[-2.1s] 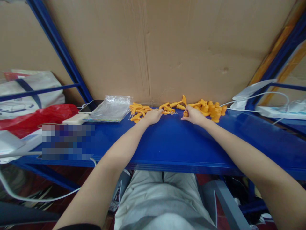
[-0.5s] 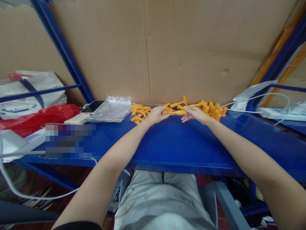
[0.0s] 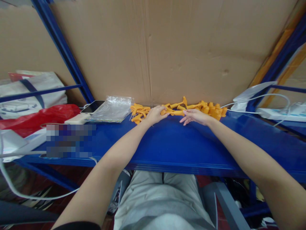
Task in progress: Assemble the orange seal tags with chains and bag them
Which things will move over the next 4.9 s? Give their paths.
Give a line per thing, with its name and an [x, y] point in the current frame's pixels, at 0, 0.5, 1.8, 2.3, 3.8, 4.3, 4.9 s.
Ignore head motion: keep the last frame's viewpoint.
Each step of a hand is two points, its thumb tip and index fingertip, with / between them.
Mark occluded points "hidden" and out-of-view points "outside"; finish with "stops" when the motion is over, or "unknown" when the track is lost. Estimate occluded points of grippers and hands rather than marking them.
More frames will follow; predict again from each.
orange plastic sleeve: [180, 113] [180, 113] [180, 113] [180, 113] [189, 103] [182, 109] hidden
orange T-handle corkscrew: [165, 112] [165, 112] [166, 112] [166, 112] [179, 102] [175, 106] hidden
left hand: [168, 113]/[165, 111] [168, 113]/[166, 111] [169, 114]/[166, 110] [169, 113]/[166, 110] [161, 114]/[163, 108] [162, 117]/[161, 118] [162, 117]/[161, 117]
right hand: [181, 110]/[180, 116] [183, 106]/[181, 119] [181, 108]/[181, 116] [181, 107]/[181, 116] [189, 101]/[194, 103] [179, 111]/[179, 106] [178, 113]/[179, 110]

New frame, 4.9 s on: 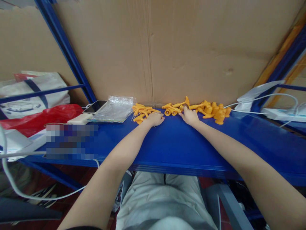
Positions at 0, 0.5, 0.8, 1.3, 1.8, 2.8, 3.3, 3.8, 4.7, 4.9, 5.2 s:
orange plastic sleeve: hidden hidden hidden hidden hidden [200, 107] [189, 117] [188, 116] stops
orange T-handle corkscrew: hidden hidden hidden hidden hidden hidden [161, 107] [163, 104] [169, 105] [169, 111] [167, 115]
left hand: [164, 117]/[163, 117] [164, 117]/[163, 117] [164, 117]/[163, 117] [163, 117]/[163, 117] [163, 117]/[163, 116] [157, 117]/[160, 117] [163, 105]/[163, 103] [163, 101]/[164, 100] [167, 104]/[171, 101] [166, 110]/[172, 106] [164, 116]/[169, 113]
right hand: [180, 113]/[182, 110] [181, 113]/[180, 113] [181, 115]/[181, 117] [185, 119]/[186, 121] [208, 110]/[210, 108] [197, 107]/[199, 103] [185, 117]/[190, 117] [184, 120]/[187, 119] [181, 120]/[184, 120] [181, 121]/[184, 119] [185, 119]/[186, 116]

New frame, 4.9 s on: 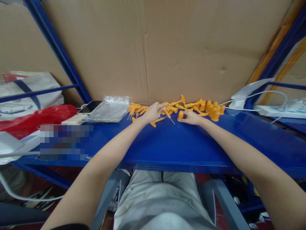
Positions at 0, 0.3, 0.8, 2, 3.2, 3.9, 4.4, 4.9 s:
orange plastic sleeve: [181, 116] [182, 115] [180, 114] [176, 111] stops
left hand: [162, 109]/[167, 105] [161, 115]/[165, 112] [161, 113]/[162, 109] [162, 113]/[161, 111] [164, 113]/[162, 110] stops
right hand: [177, 119]/[180, 118] [181, 118]/[182, 115] [181, 116]/[180, 112] [175, 114]/[174, 109] [178, 109]/[178, 110] [176, 111]/[178, 110] [176, 107]/[176, 111] [178, 101]/[179, 116]

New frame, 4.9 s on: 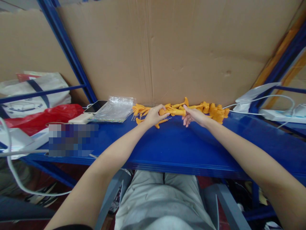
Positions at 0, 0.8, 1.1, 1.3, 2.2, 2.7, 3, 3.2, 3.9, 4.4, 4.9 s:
orange plastic sleeve: [180, 112] [180, 112] [185, 108] [192, 103] [182, 108] stops
orange T-handle corkscrew: [164, 112] [164, 112] [170, 109] [183, 100] [173, 106] hidden hidden hidden hidden hidden hidden
orange plastic sleeve: hidden hidden hidden hidden hidden hidden hidden hidden [219, 109] [212, 104] [201, 108]
left hand: [168, 113]/[164, 111] [168, 113]/[165, 111] [168, 114]/[167, 105] [167, 118]/[166, 115] [165, 121]/[167, 122] [161, 120]/[167, 122] [160, 122]/[167, 122] [162, 121]/[166, 121] [164, 121]/[165, 120] [162, 123]/[162, 124] [167, 120]/[170, 121]
right hand: [182, 103]/[182, 118] [180, 107]/[181, 116] [186, 103]/[186, 108] [191, 102]/[195, 104] [179, 110]/[178, 106] [189, 110]/[188, 104] [207, 107]/[205, 106] [213, 110]/[211, 111] [213, 117]/[216, 114] [207, 106]/[212, 103] [197, 111]/[197, 107]

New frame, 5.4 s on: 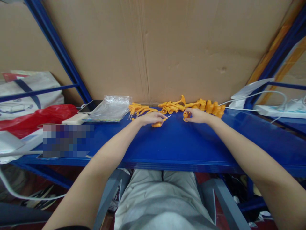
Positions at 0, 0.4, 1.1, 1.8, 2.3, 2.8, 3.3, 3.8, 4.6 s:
orange plastic sleeve: [186, 115] [184, 115] [184, 116] [179, 113] [177, 113] stops
orange T-handle corkscrew: hidden hidden [157, 114] [162, 115] [163, 113] stops
left hand: [162, 122]/[167, 121] [163, 122]/[165, 123] [158, 116]/[161, 117] [163, 116]/[167, 115] [166, 114]/[169, 112] [165, 112]/[166, 112] stops
right hand: [185, 119]/[183, 116] [184, 119]/[182, 117] [183, 120]/[181, 118] [178, 116]/[175, 113] [175, 115]/[173, 112] [177, 114]/[174, 111] [176, 114]/[173, 111] [177, 114]/[175, 108] [178, 107]/[180, 111]

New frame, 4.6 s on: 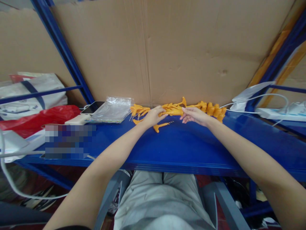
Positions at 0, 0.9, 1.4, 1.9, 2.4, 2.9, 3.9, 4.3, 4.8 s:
orange plastic sleeve: [178, 112] [178, 113] [178, 112] [179, 113] [178, 112] [196, 102] [191, 109] stops
orange T-handle corkscrew: [164, 114] [163, 114] [163, 114] [165, 114] [165, 113] [185, 98] [181, 107] hidden hidden
left hand: [167, 115]/[166, 114] [167, 114]/[166, 113] [168, 114]/[167, 114] [168, 114]/[167, 113] [168, 115]/[168, 112] [167, 118]/[166, 120] [166, 120]/[166, 124] [166, 121]/[166, 124] [167, 123]/[161, 123]
right hand: [179, 109]/[181, 113] [178, 111]/[181, 115] [178, 112]/[180, 112] [179, 105]/[182, 117] [179, 108]/[178, 112] [193, 105]/[196, 101] [194, 111]/[194, 107] [203, 108]/[199, 106] [211, 110]/[212, 109]

